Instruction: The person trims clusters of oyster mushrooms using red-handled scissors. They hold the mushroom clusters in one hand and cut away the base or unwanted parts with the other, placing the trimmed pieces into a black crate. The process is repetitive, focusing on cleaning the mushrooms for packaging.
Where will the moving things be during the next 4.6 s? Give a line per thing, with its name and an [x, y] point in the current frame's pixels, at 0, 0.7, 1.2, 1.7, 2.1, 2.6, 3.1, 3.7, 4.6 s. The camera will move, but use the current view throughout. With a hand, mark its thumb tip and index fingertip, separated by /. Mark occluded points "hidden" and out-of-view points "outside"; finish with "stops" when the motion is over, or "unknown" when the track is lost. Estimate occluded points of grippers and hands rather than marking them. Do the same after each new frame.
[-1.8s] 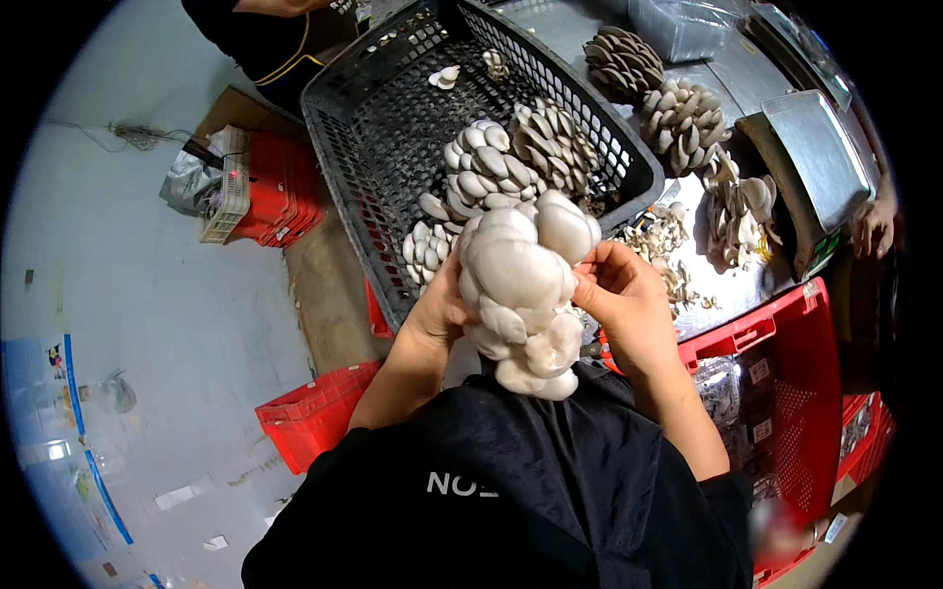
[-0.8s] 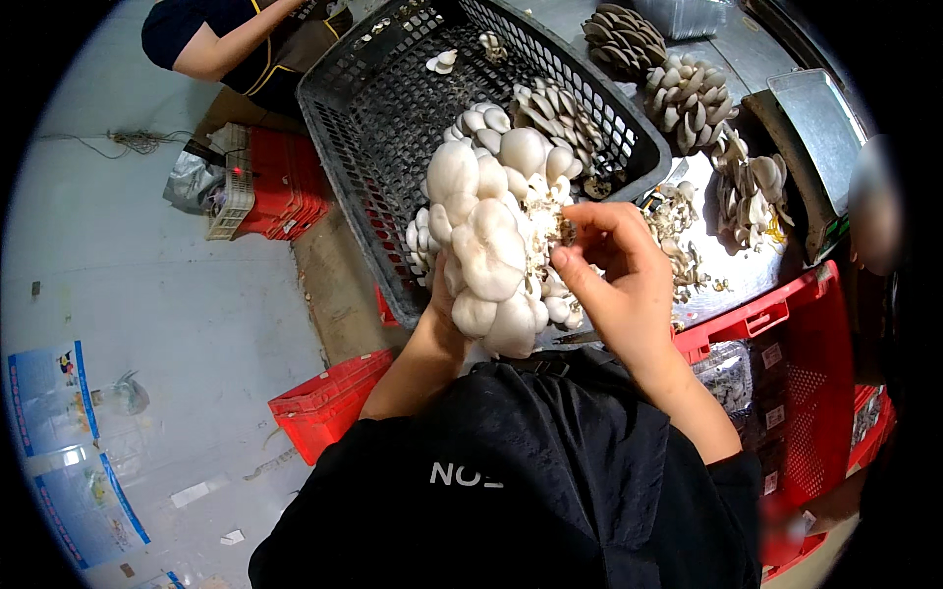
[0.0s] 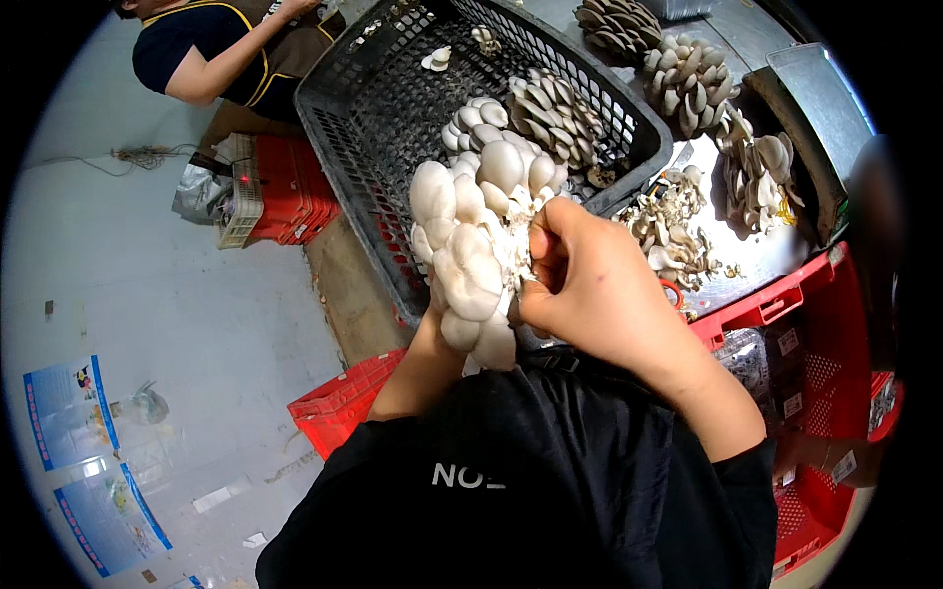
pale oyster mushroom cluster: [479, 250] [508, 230] [508, 232] [521, 231] [520, 232] [521, 236] [499, 212] [511, 211] [473, 236]
left hand: [446, 197]/[505, 163] [456, 239]/[496, 199] [524, 240]/[527, 190] [466, 246]/[500, 189] [462, 243]/[495, 186] [445, 230]/[501, 202] [457, 231]/[518, 197] [517, 245]/[527, 200] [491, 246]/[490, 189]
right hand: [536, 290]/[543, 257] [539, 262]/[554, 227] [556, 238]/[553, 228] [548, 253]/[558, 218] [544, 246]/[559, 218] [554, 234]/[564, 226] [594, 214]/[590, 200] [558, 274]/[542, 251] [610, 258]/[615, 243]

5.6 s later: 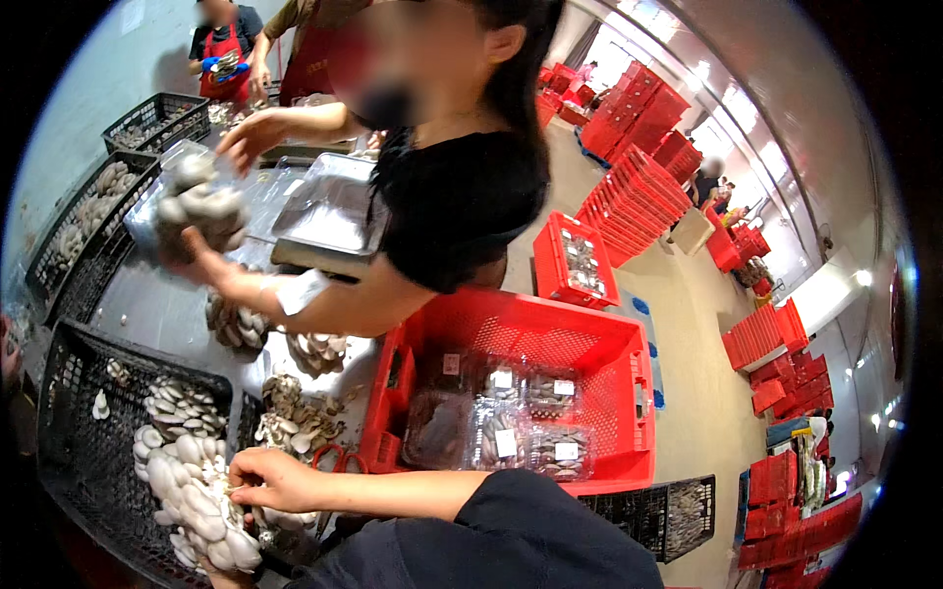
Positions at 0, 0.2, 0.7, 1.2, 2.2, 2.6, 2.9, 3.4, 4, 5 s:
pale oyster mushroom cluster: [203, 501] [208, 517] [220, 519] [231, 501] [216, 511] [230, 506] [217, 509] [212, 511] [222, 513] [200, 525]
small oyster mushroom sprig: hidden hidden [215, 441] [239, 435] [241, 442] [233, 446] [227, 450] [229, 459] [235, 469] [298, 423]
left hand: [251, 521]/[220, 479] [261, 540]/[229, 497] [218, 539]/[220, 488] [215, 523]/[189, 468] [209, 517]/[187, 473] [242, 544]/[184, 475] [219, 537]/[178, 477] [209, 501]/[198, 474] [215, 519]/[192, 472] [170, 495]/[204, 468]
right hand: [236, 498]/[242, 483] [245, 508]/[252, 494] [237, 487]/[228, 465] [232, 451]/[229, 445] [227, 463]/[232, 459] [232, 481]/[228, 480] [221, 475]/[222, 474] [223, 493]/[209, 464] [246, 503]/[226, 476] [293, 443]/[295, 431]

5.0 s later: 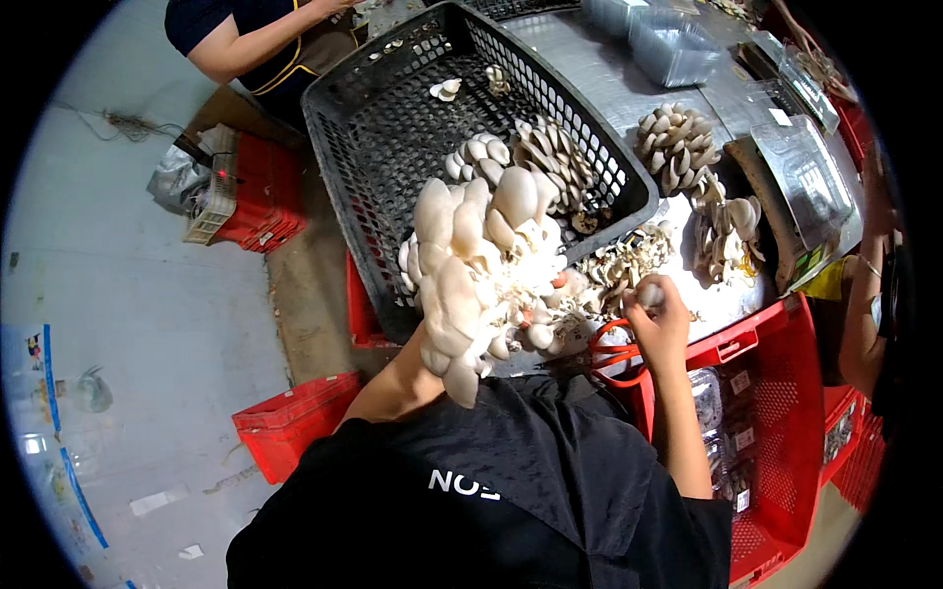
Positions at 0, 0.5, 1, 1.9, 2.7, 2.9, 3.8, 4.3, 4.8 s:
pale oyster mushroom cluster: [483, 277] [503, 279] [520, 278] [514, 265] [726, 290] [730, 303] [701, 313] [701, 307] [697, 300]
small oyster mushroom sprig: [650, 296] [610, 313] [659, 307] [662, 283] hidden hidden hidden hidden hidden
left hand: [490, 226]/[550, 239] [521, 322]/[528, 303] [520, 274]/[542, 261] [510, 255]/[533, 249] [722, 302]/[714, 246] [735, 310]/[718, 270] [711, 313]/[702, 274] [702, 314]/[695, 255] [540, 290]/[565, 265]
right hand: [626, 303]/[638, 297] [589, 297]/[583, 277] [611, 317]/[621, 312] [615, 296]/[617, 289] [782, 311]/[744, 287] [776, 297]/[742, 290] [738, 327]/[728, 321] [735, 318]/[754, 301] [776, 238]/[773, 223]

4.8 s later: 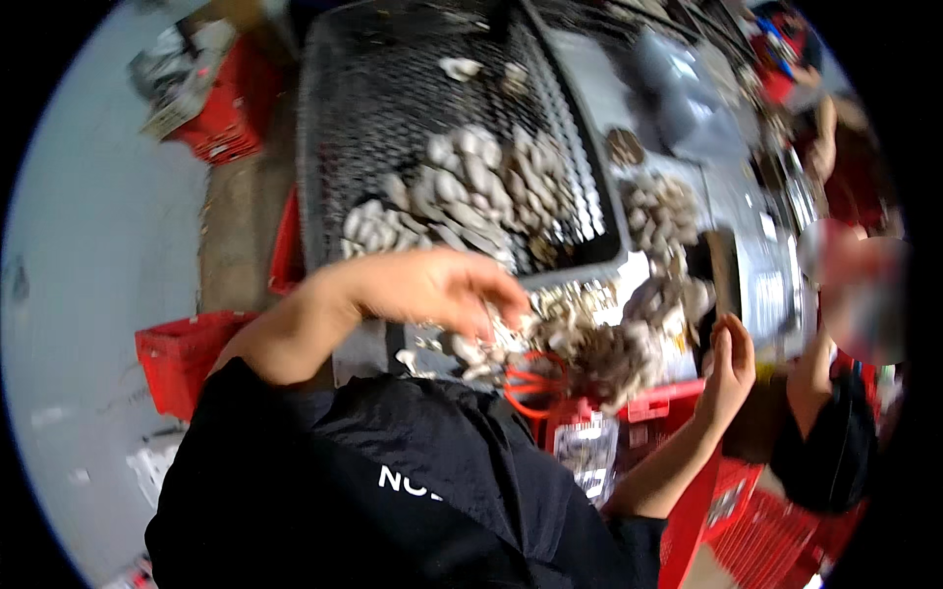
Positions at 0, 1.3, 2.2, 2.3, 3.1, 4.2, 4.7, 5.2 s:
large grey-capped oyster mushroom cluster: [464, 177] [464, 179] [453, 169] [454, 169] [432, 157] [450, 172] [478, 130] [482, 100]
left hand: [491, 315]/[519, 294] [444, 136]/[466, 171] [442, 116]/[470, 154] [444, 116]/[472, 154] [435, 117]/[461, 140] [416, 121]/[426, 133] [445, 187]/[452, 195] [424, 119]/[423, 121]
right hand: [723, 329]/[725, 314] [500, 183]/[502, 170] [456, 209]/[471, 170] [451, 217]/[467, 172] [437, 207]/[444, 173] [454, 169]/[429, 128] [481, 114]/[472, 102] [478, 106]/[450, 79]

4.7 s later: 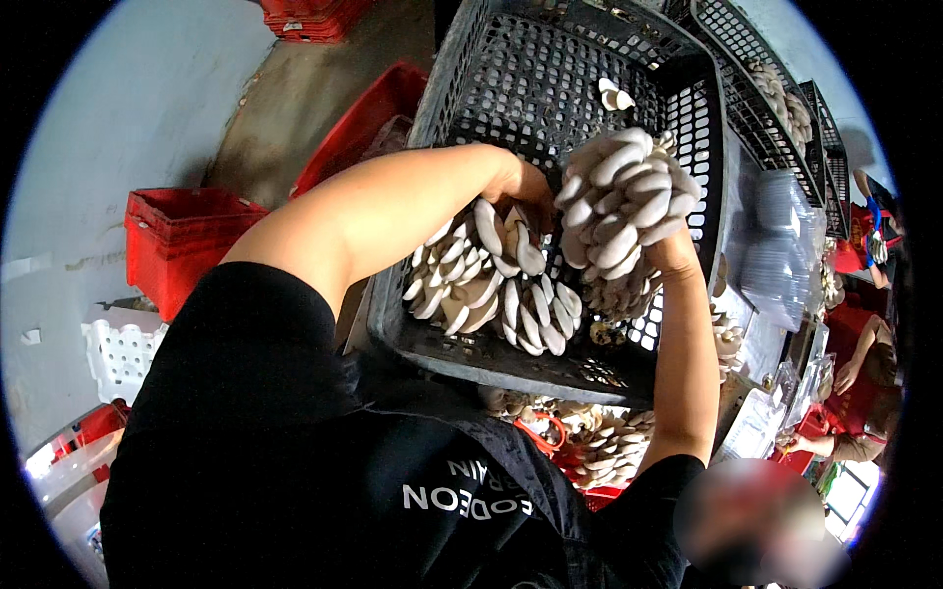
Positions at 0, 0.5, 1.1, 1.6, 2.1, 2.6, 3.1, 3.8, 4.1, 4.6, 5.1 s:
large grey-capped oyster mushroom cluster: [623, 203] [653, 188] [663, 327] [645, 395] [565, 384] [579, 495] [585, 511] [564, 405] [579, 438] [585, 438] [597, 430]
red-handled scissors: [539, 431] [539, 431] [539, 431] [539, 431] [539, 431] [531, 432] [539, 422] [530, 462] stops
left hand: [551, 228]/[552, 237] [568, 143]/[563, 140] [684, 268]/[698, 206] [646, 391]/[682, 313] [566, 386]/[647, 373] [596, 510]/[662, 448] [590, 539]/[592, 529] [570, 414]/[615, 341] [546, 439]/[624, 374] [570, 437]/[618, 372] [587, 423]/[638, 366]
right hand: [637, 193]/[631, 165] [641, 184]/[641, 146] [637, 305]/[659, 273] [614, 384]/[661, 341] [596, 419]/[601, 346] [537, 442]/[547, 423] [519, 431]/[525, 409] [576, 435]/[604, 411] [585, 430]/[619, 397] [596, 420]/[629, 407] [614, 427]/[640, 420]

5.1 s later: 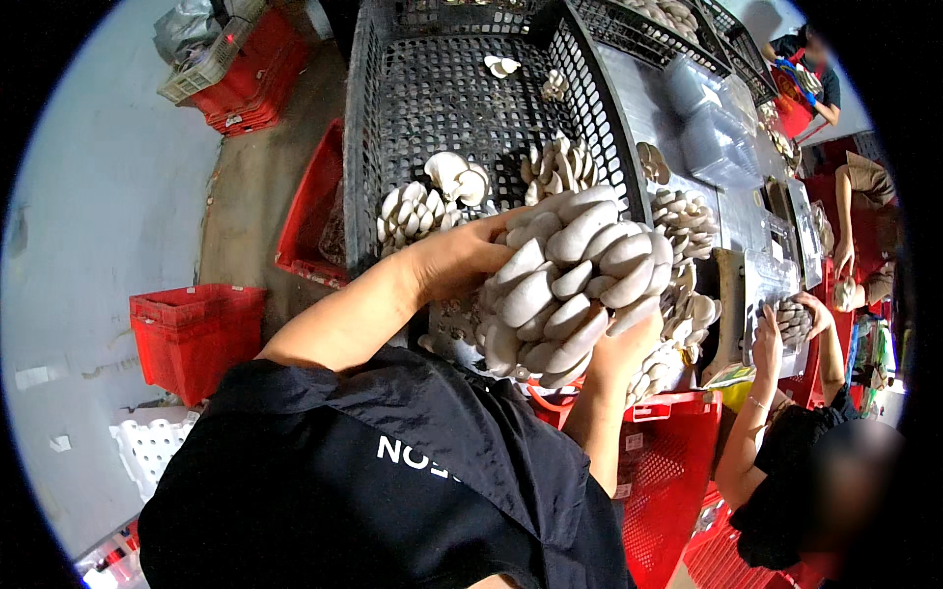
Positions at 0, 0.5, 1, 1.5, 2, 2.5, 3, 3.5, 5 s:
large grey-capped oyster mushroom cluster: [572, 286] [573, 283] [539, 254] [526, 217] [550, 218] [540, 226] [477, 208] [525, 194] [565, 218]
red-handled scissors: [551, 399] [551, 399] [551, 399] [551, 399] [551, 399] [560, 368] [575, 418] [575, 339] [622, 331]
small grey oyster mushroom clump: [637, 272] [656, 263] [673, 269] [703, 293] [657, 263] [671, 266] stops
left hand: [542, 262]/[574, 212] [567, 252]/[597, 196] [559, 271]/[567, 245] [562, 281]/[569, 252] [576, 293]/[580, 270] [566, 264]/[589, 207] [494, 258]/[514, 211] [536, 261]/[544, 186] [590, 255]/[604, 154]
right hand: [589, 281]/[613, 269] [595, 269]/[627, 250] [608, 251]/[650, 235] [672, 298]/[672, 302] [629, 283]/[642, 284] [559, 393]/[556, 377] [574, 435]/[579, 407] [526, 365]/[573, 306] [584, 344]/[625, 308]

